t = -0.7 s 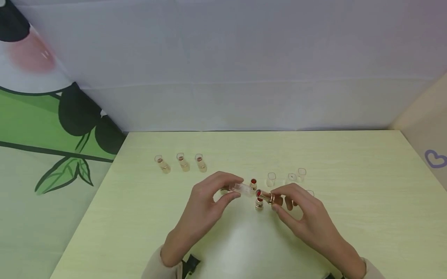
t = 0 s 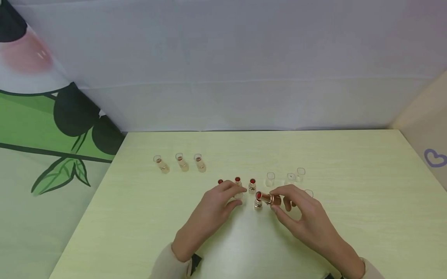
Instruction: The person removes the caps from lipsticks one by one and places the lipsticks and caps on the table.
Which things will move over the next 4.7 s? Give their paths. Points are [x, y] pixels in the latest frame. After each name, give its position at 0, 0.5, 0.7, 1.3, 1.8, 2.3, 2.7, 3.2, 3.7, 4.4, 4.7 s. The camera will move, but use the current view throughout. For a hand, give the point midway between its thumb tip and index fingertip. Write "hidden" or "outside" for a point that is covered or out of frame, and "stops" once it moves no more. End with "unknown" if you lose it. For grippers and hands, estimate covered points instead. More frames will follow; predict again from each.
rose-gold lipstick: [269, 198] [272, 198] [273, 197] [274, 198] [284, 189] [297, 196] [296, 203] [295, 207] stops
clear lipstick cap: [239, 197] [240, 199] [240, 199] [240, 199] [248, 188] stops
rose-gold lipstick: [200, 164] [200, 164] [200, 164] [200, 164] [200, 164] hidden hidden hidden [207, 153] stops
clear lipstick cap: [198, 159] [198, 159] [198, 159] [198, 159] [198, 159] [200, 155] [202, 152] [204, 149] [203, 149] stops
left hand: [238, 197] [237, 201] [238, 200] [237, 198] [228, 182] [212, 159] [206, 154] [203, 154] [201, 155] [198, 156] [197, 155]
right hand: [265, 202] [268, 202] [269, 201] [269, 202] [276, 196] [286, 202] [286, 207] [284, 211] [283, 210] [284, 211] [285, 208]

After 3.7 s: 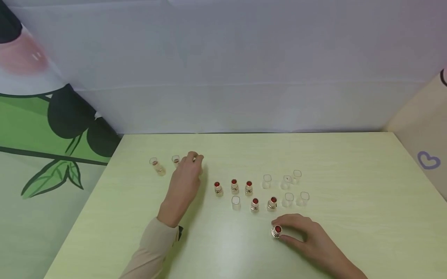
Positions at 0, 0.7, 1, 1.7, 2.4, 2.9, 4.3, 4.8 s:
rose-gold lipstick: [198, 164] [197, 167] [197, 167] [202, 172] [226, 182] [249, 198] [255, 206] [260, 200]
clear lipstick cap: [194, 160] [192, 161] [193, 164] [197, 172] [219, 185] [240, 199] [246, 205] [239, 203]
left hand: [192, 165] [188, 166] [186, 166] [192, 173] [213, 185] [233, 202] [236, 208] [230, 203]
right hand: [269, 231] [269, 232] [271, 229] [272, 220] [263, 200] [252, 198] [248, 208] [254, 202]

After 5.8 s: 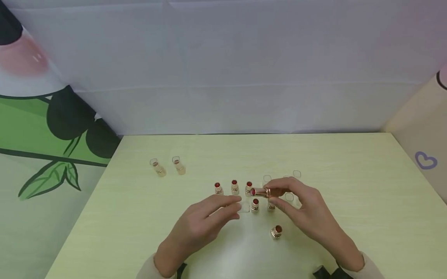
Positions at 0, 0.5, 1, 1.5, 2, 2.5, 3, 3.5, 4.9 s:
rose-gold lipstick: [267, 193] [267, 192] [253, 216] [240, 235] [243, 232] [251, 233] [268, 246] [280, 258] [280, 266]
clear lipstick cap: [242, 207] [239, 220] [233, 231] [228, 238] [227, 239] [225, 241] stops
left hand: [234, 210] [236, 223] [226, 237] [219, 245] [222, 246] [217, 236] [188, 189] [170, 174] [163, 174]
right hand: [261, 195] [261, 195] [252, 210] [247, 217] [247, 218] [254, 219] [269, 229] [276, 243] [275, 253]

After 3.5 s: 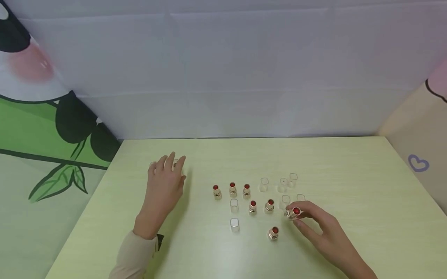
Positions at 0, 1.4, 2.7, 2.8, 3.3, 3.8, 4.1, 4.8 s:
rose-gold lipstick: [292, 213] [291, 227] [285, 236] stops
rose-gold lipstick: hidden [180, 172] [202, 168] [209, 171] [229, 190] [247, 206] [249, 208] [251, 209]
clear lipstick cap: [175, 163] hidden [194, 169] [202, 171] [221, 190] [238, 204] [240, 206] [243, 207]
left hand: [178, 168] [171, 169] [187, 171] [193, 173] [208, 198] [223, 212] [225, 215] [227, 217]
right hand: [283, 215] [282, 228] [287, 198] [284, 197] [260, 210] [245, 211] [242, 215] [242, 216]

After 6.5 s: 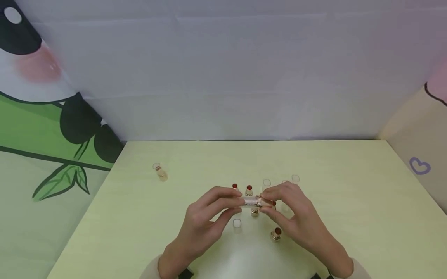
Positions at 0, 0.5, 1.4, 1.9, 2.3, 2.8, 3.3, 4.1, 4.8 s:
rose-gold lipstick: [258, 201] [258, 202] [255, 202] [260, 200] [265, 195] [264, 193] [265, 193] [265, 193] [272, 189]
clear lipstick cap: [249, 201] [249, 201] [245, 201] [236, 199] [235, 197] [222, 197] [217, 202] stops
left hand: [237, 205] [236, 205] [233, 205] [225, 202] [222, 197] [215, 198] [212, 203] stops
right hand: [254, 204] [255, 204] [254, 206] [258, 203] [264, 199] [263, 198] [264, 198] [263, 197] [263, 192]

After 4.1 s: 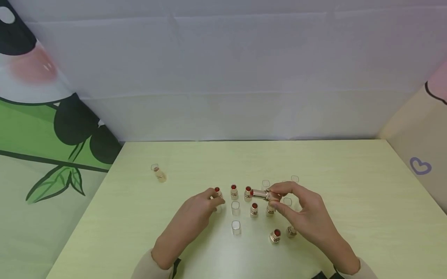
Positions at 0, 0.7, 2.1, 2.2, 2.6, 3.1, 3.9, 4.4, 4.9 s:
rose-gold lipstick: [266, 195] [273, 191] [309, 197] [312, 200] [321, 212] [316, 223] [313, 228] stops
rose-gold lipstick with clear cap: [159, 173] [159, 173] [159, 173] [159, 173] [159, 173] [159, 173] [160, 172] [162, 171] [182, 174]
left hand: [212, 207] [211, 207] [158, 163] [156, 163] [155, 168] [155, 169] [155, 170] [157, 167] [176, 175]
right hand: [265, 199] [264, 194] [295, 199] [298, 201] [306, 212] [304, 224] [301, 230] [310, 225] [305, 214]

